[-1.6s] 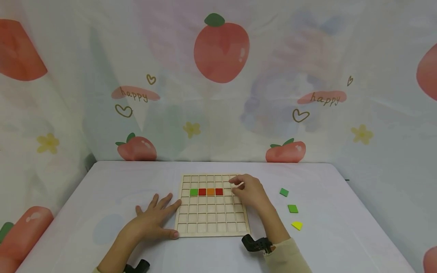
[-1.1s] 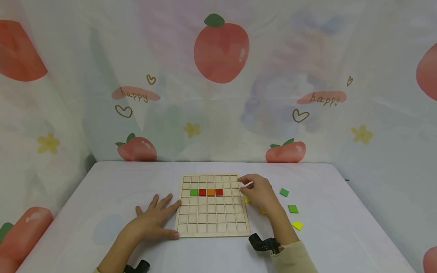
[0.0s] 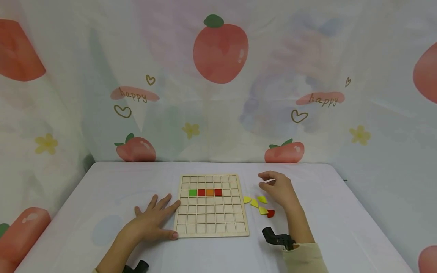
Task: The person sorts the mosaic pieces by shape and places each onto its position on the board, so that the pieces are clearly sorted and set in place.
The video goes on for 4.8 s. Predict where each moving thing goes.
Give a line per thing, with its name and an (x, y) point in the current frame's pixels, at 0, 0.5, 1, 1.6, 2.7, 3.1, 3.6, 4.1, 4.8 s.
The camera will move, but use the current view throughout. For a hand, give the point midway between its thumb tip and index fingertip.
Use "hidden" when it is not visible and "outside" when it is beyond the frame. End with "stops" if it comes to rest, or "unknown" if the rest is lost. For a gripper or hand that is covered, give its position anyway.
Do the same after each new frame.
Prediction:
right hand: (267, 179) (273, 178) (277, 177) (284, 178) (291, 181) (291, 183) (290, 185) (289, 186) (286, 189)

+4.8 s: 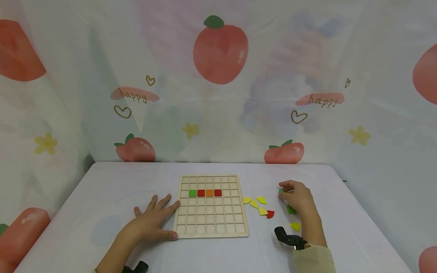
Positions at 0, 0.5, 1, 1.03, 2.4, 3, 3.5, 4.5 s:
teal-green square tile: (281, 192) (280, 192) (278, 192) (279, 192) (277, 191) (275, 190) (271, 188) (261, 188)
right hand: (286, 189) (284, 190) (283, 191) (283, 191) (282, 190) (281, 189) (277, 186) (268, 185)

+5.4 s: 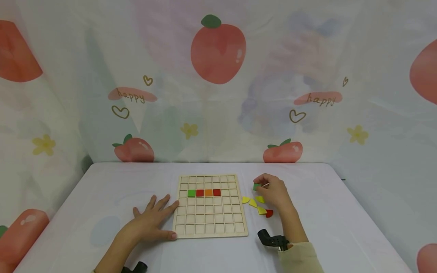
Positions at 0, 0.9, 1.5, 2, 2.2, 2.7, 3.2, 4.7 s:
teal-green square tile: (256, 187) (250, 188) (247, 189) (245, 190) (244, 190) (241, 191) (239, 192) (229, 193)
right hand: (262, 184) (256, 186) (253, 186) (251, 187) (250, 187) (247, 188) (245, 189) (236, 191)

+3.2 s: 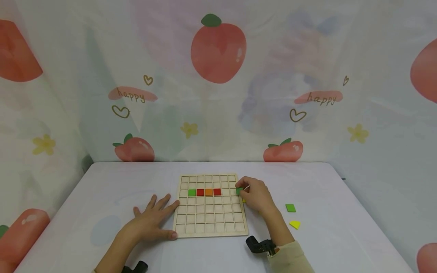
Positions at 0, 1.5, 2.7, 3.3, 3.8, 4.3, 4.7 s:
teal-green square tile: (240, 191) (230, 192) (226, 192) stops
right hand: (245, 189) (236, 190) (236, 191) (234, 194) (237, 192) (250, 181) (261, 177)

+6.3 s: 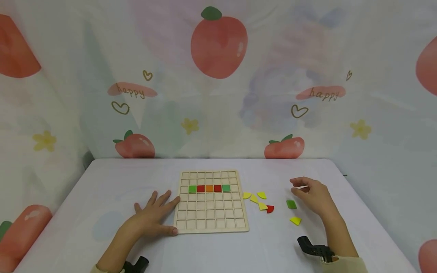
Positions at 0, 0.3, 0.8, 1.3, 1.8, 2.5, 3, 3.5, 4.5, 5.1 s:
lime-green square tile: (292, 205) (292, 205) (292, 205) (292, 205) (292, 205) (288, 204) (287, 204) (287, 203) (267, 190) (256, 185)
right hand: (298, 185) (298, 187) (298, 192) (298, 195) (297, 199) (293, 204) (292, 205) (292, 204) (274, 187) (263, 182)

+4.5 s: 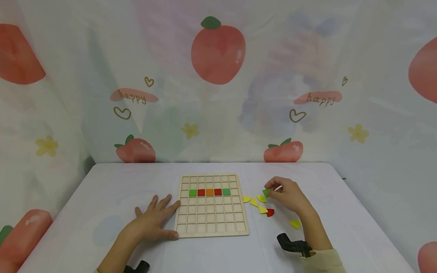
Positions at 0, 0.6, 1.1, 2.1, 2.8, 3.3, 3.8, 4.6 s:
lime-green square tile: (267, 193) (256, 188) (248, 187) (240, 187) (235, 190) stops
right hand: (274, 190) (263, 185) (256, 184) (247, 184) (243, 187) (242, 188) (241, 188) (249, 183)

